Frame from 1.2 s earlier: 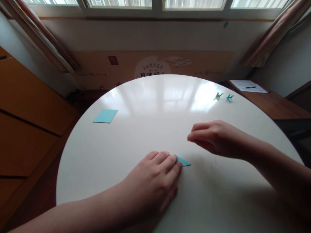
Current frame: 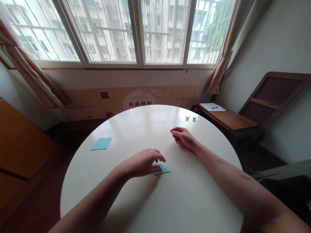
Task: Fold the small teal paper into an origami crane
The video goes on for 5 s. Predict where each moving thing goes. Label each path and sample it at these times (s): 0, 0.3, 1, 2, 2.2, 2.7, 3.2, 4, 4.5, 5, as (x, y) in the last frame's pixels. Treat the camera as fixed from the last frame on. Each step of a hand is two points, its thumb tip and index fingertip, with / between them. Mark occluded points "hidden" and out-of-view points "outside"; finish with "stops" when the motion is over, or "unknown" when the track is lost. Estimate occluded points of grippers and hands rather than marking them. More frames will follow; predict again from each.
small folded teal paper: (162, 170) (162, 169) (160, 167) (163, 146) (163, 148) (159, 150) (158, 153) (158, 169) (156, 177) (155, 180)
left hand: (158, 170)/(164, 166) (159, 169)/(163, 165) (161, 170)/(162, 170) (161, 143)/(162, 147) (163, 146)/(162, 150) (160, 145)/(159, 150) (160, 148)/(158, 153) (158, 158)/(159, 157) (150, 192)/(162, 190) (148, 199)/(158, 190)
right hand: (171, 133)/(170, 134) (173, 134)/(173, 134) (171, 137)/(170, 137) (164, 143)/(167, 143) (163, 145)/(166, 145) (162, 150)/(162, 149) (162, 152)/(162, 152) (163, 171)/(162, 172) (163, 183)/(162, 186) (161, 182)/(161, 184)

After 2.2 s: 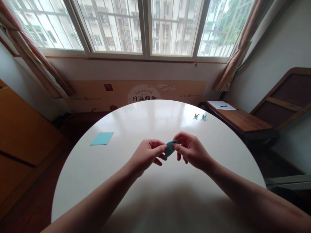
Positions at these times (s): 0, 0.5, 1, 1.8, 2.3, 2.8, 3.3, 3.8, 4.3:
small folded teal paper: (170, 149) (165, 151) (164, 155) (163, 173) (161, 183) stops
left hand: (170, 147)/(169, 151) (167, 146)/(166, 151) (166, 149)/(164, 155) (164, 161)/(164, 158) (153, 203)/(168, 201) (149, 210)/(162, 198) (160, 223)/(169, 204) (161, 221)/(168, 200) (164, 223)/(170, 202)
right hand: (171, 145)/(174, 145) (170, 152)/(169, 151) (170, 154)/(168, 154) (170, 177)/(168, 178) (169, 190)/(167, 194) (165, 189)/(165, 191) (164, 186)/(165, 189) (166, 185)/(169, 187) (164, 184)/(170, 185)

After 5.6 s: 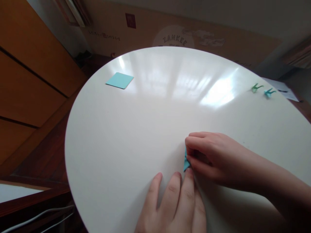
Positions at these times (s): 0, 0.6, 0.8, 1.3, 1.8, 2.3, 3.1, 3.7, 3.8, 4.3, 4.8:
small folded teal paper: (186, 161) (186, 160) (186, 159) (186, 157) (186, 160) (186, 160) (186, 154) (184, 152) (184, 153) (182, 156) (183, 156)
left hand: (192, 210)/(196, 189) (191, 196)/(195, 186) (190, 196)/(195, 186) (192, 203)/(195, 183) (192, 205)/(194, 188) (181, 206)/(186, 195) (186, 201)/(190, 172) (202, 229)/(192, 166) (204, 226)/(192, 165) (197, 224)/(194, 190) (193, 196)/(193, 183)
right hand: (192, 158)/(203, 162) (193, 158)/(204, 163) (193, 156)/(205, 162) (192, 156)/(205, 161) (191, 158)/(196, 160) (193, 157)/(197, 163) (192, 157)/(196, 163) (192, 157)/(192, 163) (192, 155)/(190, 160) (193, 160)/(187, 163) (191, 158)/(190, 164)

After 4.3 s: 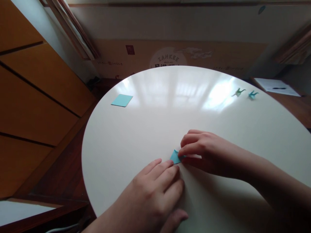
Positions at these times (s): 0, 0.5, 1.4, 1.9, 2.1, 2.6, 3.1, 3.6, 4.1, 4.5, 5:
small folded teal paper: (175, 157) (176, 157) (175, 156) (174, 156) (173, 156) (175, 157) (172, 158) (190, 130) (184, 135) stops
left hand: (187, 213)/(186, 185) (182, 188)/(185, 179) (173, 175)/(179, 162) (172, 175)/(180, 163) (171, 175)/(180, 162) (172, 173)/(180, 162) (166, 156)/(170, 154) (187, 127)/(187, 130) (186, 129)/(185, 134) (186, 131)/(184, 136) (185, 135)/(186, 137)
right hand: (185, 160)/(180, 163) (184, 159)/(183, 164) (184, 158)/(181, 163) (182, 152)/(179, 160) (182, 153)/(178, 160) (183, 156)/(176, 157) (178, 156)/(175, 158) (194, 125)/(190, 126) (186, 133)/(183, 131) stops

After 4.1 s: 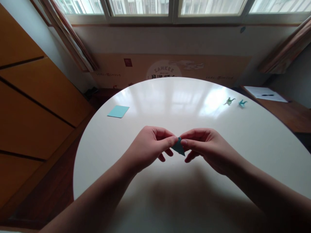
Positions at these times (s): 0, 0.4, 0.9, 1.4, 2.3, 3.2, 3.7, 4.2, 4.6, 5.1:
small folded teal paper: (179, 146) (179, 148) (180, 148) (180, 144) (182, 147) (180, 132) (181, 131) (170, 166) (170, 169) (171, 170)
left hand: (180, 140)/(180, 145) (181, 142)/(180, 147) (180, 146)/(181, 148) (180, 142)/(179, 146) (183, 139)/(184, 143) (178, 131)/(175, 134) (178, 142)/(176, 148) (165, 198)/(178, 182) (166, 202)/(173, 181) (166, 207)/(172, 181)
right hand: (181, 144)/(178, 142) (179, 144)/(179, 144) (180, 145)/(179, 143) (181, 140)/(179, 141) (180, 144)/(183, 147) (184, 134)/(184, 123) (186, 131)/(186, 115) (176, 163)/(170, 160) (177, 166)/(175, 171) (178, 168)/(173, 175)

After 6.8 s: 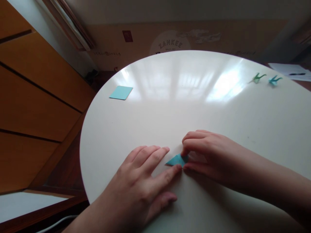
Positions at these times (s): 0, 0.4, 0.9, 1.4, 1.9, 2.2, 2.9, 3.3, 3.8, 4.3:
small folded teal paper: (178, 161) (181, 160) (181, 159) (184, 160) (184, 161) (181, 160) (181, 163) (183, 166) (182, 171) (183, 176)
left hand: (172, 191)/(179, 166) (179, 193)/(181, 166) (178, 194)/(182, 166) (178, 193)/(184, 166) (177, 188)/(185, 167) (174, 190)/(178, 167) (174, 189)/(180, 172) (180, 190)/(186, 175) (161, 192)/(166, 175) (170, 190)/(177, 174)
right hand: (187, 163)/(188, 166) (189, 159)/(189, 169) (192, 160)/(194, 171) (206, 171)/(188, 177) (206, 174)/(186, 175) (201, 177)/(191, 178) (205, 174)/(193, 179) (214, 180)/(194, 186) (211, 186)/(196, 191) (204, 184)/(195, 181)

